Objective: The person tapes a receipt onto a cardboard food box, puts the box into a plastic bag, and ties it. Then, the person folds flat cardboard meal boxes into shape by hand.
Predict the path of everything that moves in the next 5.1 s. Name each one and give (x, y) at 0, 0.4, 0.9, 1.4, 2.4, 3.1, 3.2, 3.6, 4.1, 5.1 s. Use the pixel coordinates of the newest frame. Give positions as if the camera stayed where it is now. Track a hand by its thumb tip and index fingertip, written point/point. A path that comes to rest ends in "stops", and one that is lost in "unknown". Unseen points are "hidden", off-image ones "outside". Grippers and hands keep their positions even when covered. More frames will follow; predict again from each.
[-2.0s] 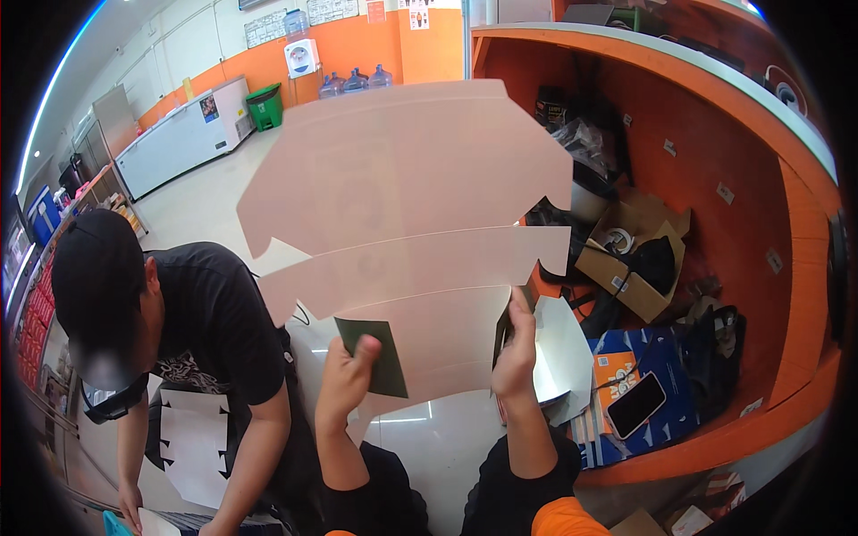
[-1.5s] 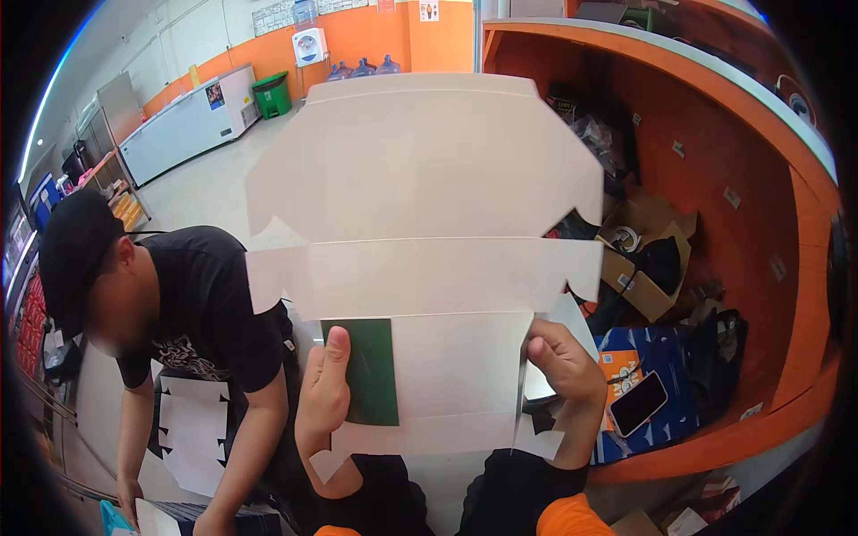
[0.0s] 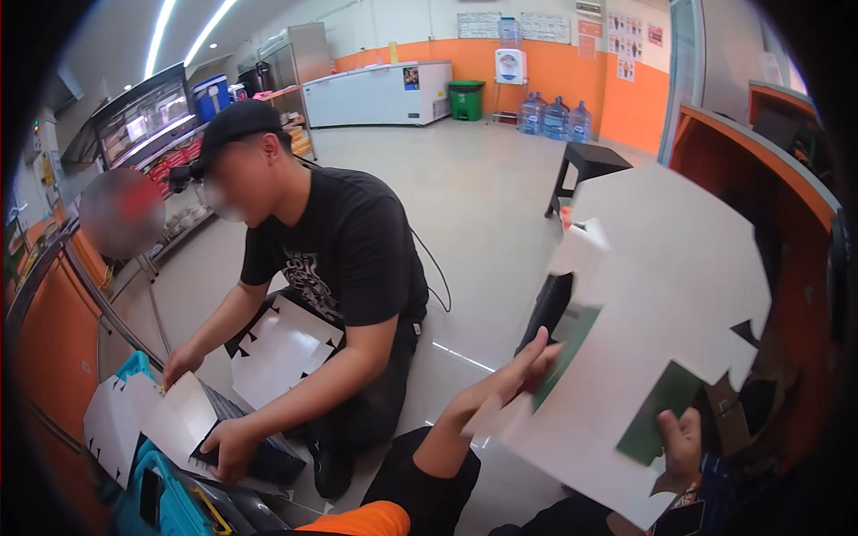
red and green cardboard meal box: (637, 342) (726, 347) (428, 349) (585, 308) (577, 337) (554, 335) (556, 340) (536, 323) (526, 281) (575, 403)
left hand: (540, 320)/(576, 342) (404, 317)/(430, 303) (474, 379)/(501, 383) (584, 380)/(577, 341) (589, 355)/(603, 346) (597, 384)/(602, 374) (597, 385)/(603, 372) (594, 381)/(600, 362) (581, 374)/(589, 340) (543, 416)/(570, 399)
right hand: (669, 415)/(665, 409) (674, 357)/(678, 349) (497, 397)/(490, 377) (626, 342)/(619, 327) (645, 409)/(644, 395) (607, 397)/(609, 378) (605, 393)/(607, 374) (610, 387)/(619, 350) (594, 400)/(601, 345) (623, 412)/(639, 389)

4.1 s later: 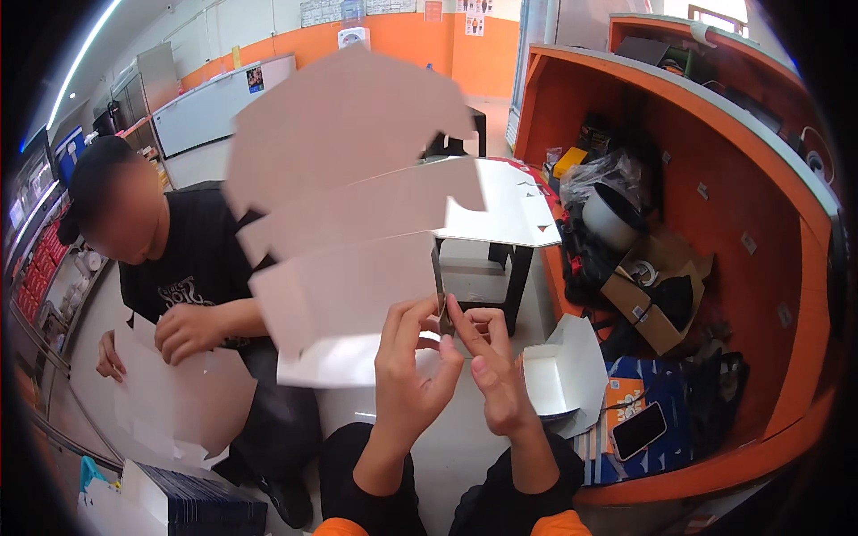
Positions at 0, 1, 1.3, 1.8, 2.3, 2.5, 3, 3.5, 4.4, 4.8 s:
red and green cardboard meal box: (355, 261) (456, 366) (466, 374) (451, 363) (444, 382) (451, 387) (453, 313) (527, 353) (547, 339) (538, 325)
left hand: (448, 337)/(442, 301) (428, 389)/(451, 363) (442, 394)/(463, 370) (455, 402)/(474, 379) (441, 379)/(442, 330) (450, 369)/(448, 328) (309, 293)/(346, 276) (477, 401)/(435, 330) (495, 354)/(502, 332) (493, 361)/(496, 310)
right hand: (472, 359)/(460, 301) (512, 359)/(522, 331) (496, 368)/(513, 344) (480, 395)/(485, 373) (449, 418)/(458, 369) (461, 418)/(468, 356) (506, 370)/(519, 324) (535, 344)/(516, 321) (530, 322)/(521, 315) (511, 330)/(500, 326)

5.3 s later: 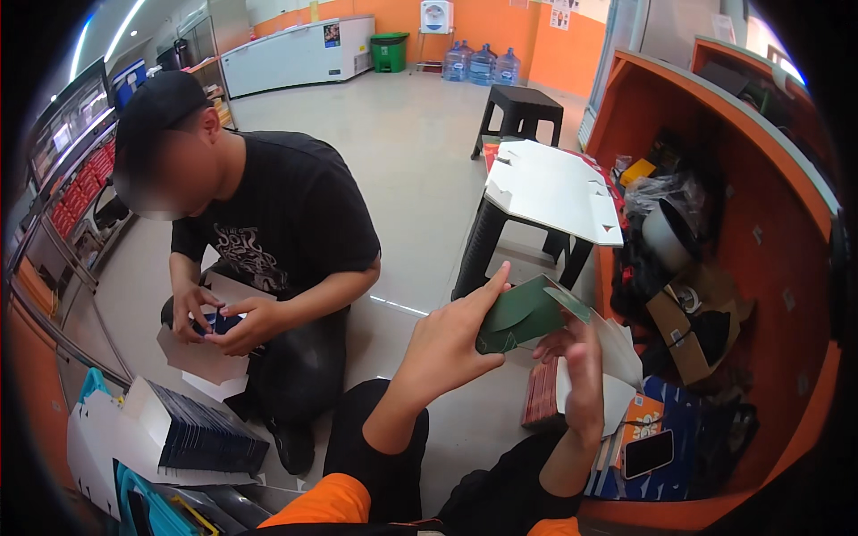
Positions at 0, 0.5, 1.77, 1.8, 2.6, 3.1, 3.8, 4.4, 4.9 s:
red and green cardboard meal box: (536, 315) (543, 291) (676, 355) (679, 355) (652, 359) (636, 350) (569, 350) (535, 334) (517, 366)
stack of nested red meal boxes: (550, 391) (550, 391) (550, 391) (550, 391) (545, 385) (525, 373) (496, 344) (488, 393) (488, 393)
left hand: (498, 350)/(508, 259) (500, 339)/(510, 252) (559, 380)/(571, 357) (555, 387)/(568, 370) (535, 409)/(537, 406) (533, 401)/(533, 399) (510, 379)/(506, 354) (492, 317)/(525, 332) (476, 326)/(504, 348)
right hand: (565, 339)/(549, 304) (559, 315)/(567, 303) (694, 335)/(681, 333) (701, 339)/(689, 335) (675, 335)/(663, 337) (650, 326)/(639, 332) (532, 349)/(544, 338) (509, 402)/(505, 375) (574, 327)/(580, 303)

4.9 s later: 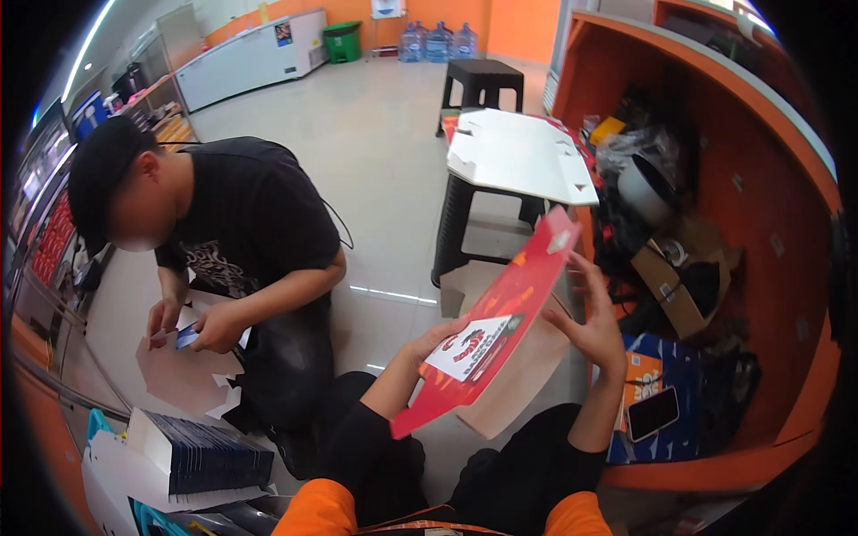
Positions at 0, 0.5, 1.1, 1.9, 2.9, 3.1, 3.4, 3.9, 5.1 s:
red and green cardboard meal box: (503, 342) (563, 305) (512, 313) (501, 307) (477, 306) (480, 307) (481, 307) (482, 309) (464, 302)
stack of nested red meal boxes: (472, 292) (485, 329) (491, 360) (491, 360) (468, 358) stops
left hand: (455, 305)/(488, 324) (493, 373)/(495, 341) (449, 294)/(452, 305) (460, 306)/(450, 306) (443, 303)/(432, 299) (444, 303)/(433, 300) (444, 302)/(434, 298) (443, 301)/(435, 299) (506, 316)/(493, 316)
right hand: (558, 294)/(562, 269) (601, 301)/(602, 300) (558, 315)/(564, 309) (538, 312)/(543, 311) (508, 355)/(523, 304) (512, 357)/(524, 304) (511, 357)/(525, 304) (512, 355)/(524, 315) (505, 353)/(508, 337)

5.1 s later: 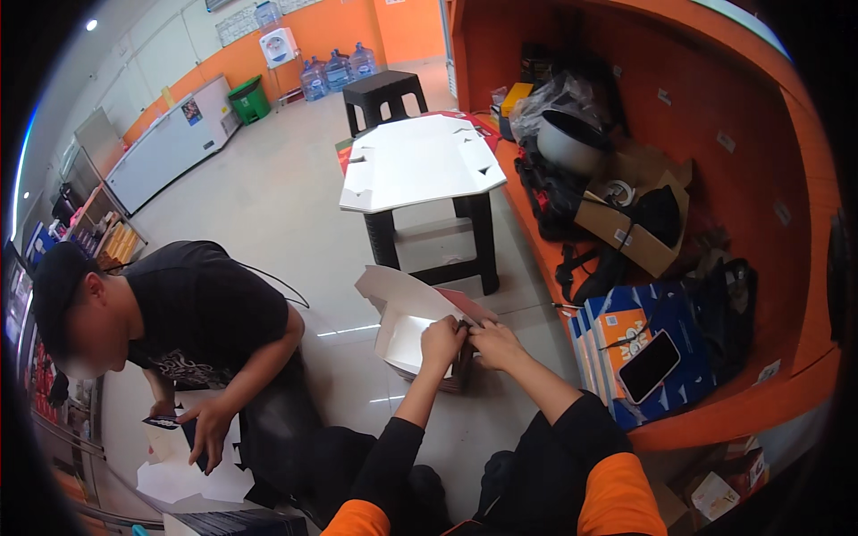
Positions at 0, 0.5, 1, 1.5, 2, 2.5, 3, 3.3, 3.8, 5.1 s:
red and green cardboard meal box: (418, 326) (413, 329) (415, 331) (431, 319) (429, 339) (429, 341) (431, 345) (432, 346) (432, 348) (436, 335)
stack of nested red meal boxes: (442, 379) (424, 376) (415, 381) (438, 379) (439, 390) (440, 391) (440, 389) (441, 391) (442, 391) (446, 386)
left hand: (464, 325)/(452, 328) (462, 326)/(455, 325) (464, 325)/(459, 324) (437, 322)/(433, 324) (388, 323)/(385, 334) (385, 328)/(384, 338) (386, 329)/(386, 342) (386, 330)/(387, 341) (387, 332)/(388, 341) (410, 350)/(398, 361)
right hand: (477, 359)/(475, 343) (478, 357)/(474, 344) (475, 356)/(469, 341) (473, 345)/(472, 332) (469, 324)/(476, 318) (475, 315)/(485, 324) (473, 316)/(479, 331) (472, 319)/(478, 331) (474, 322)/(477, 326) (476, 326)/(482, 319)

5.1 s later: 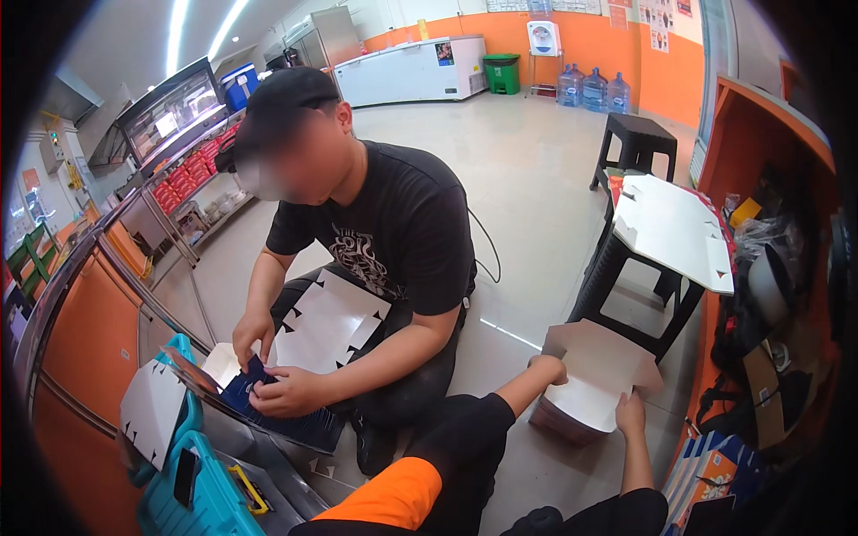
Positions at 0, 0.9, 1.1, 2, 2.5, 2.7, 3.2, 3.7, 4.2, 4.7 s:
red and green cardboard meal box: (594, 378) (594, 377) (596, 371) (623, 373) (604, 337) (601, 314) (601, 314) (604, 312) (610, 318) (611, 318)
stack of nested red meal boxes: (566, 423) (566, 422) (570, 417) (601, 422) (592, 394) (588, 369) (588, 369) (582, 372) (577, 372) (586, 367)
left hand: (566, 375)/(548, 378) (552, 369)/(551, 366) (553, 362)/(552, 362) (582, 396)/(579, 393) (581, 380)/(574, 343) (581, 407)/(581, 385) (570, 430)/(567, 424) (566, 429)/(556, 416) (568, 435)/(558, 423) unknown
right hand: (624, 391)/(630, 389) (612, 408)/(614, 409) (609, 405)/(614, 405) (641, 421)/(638, 424) (626, 386)/(634, 383) (606, 399)/(619, 384) (596, 413)/(601, 411) (600, 371)/(612, 332) (600, 358)/(598, 352) (604, 358)/(604, 353)

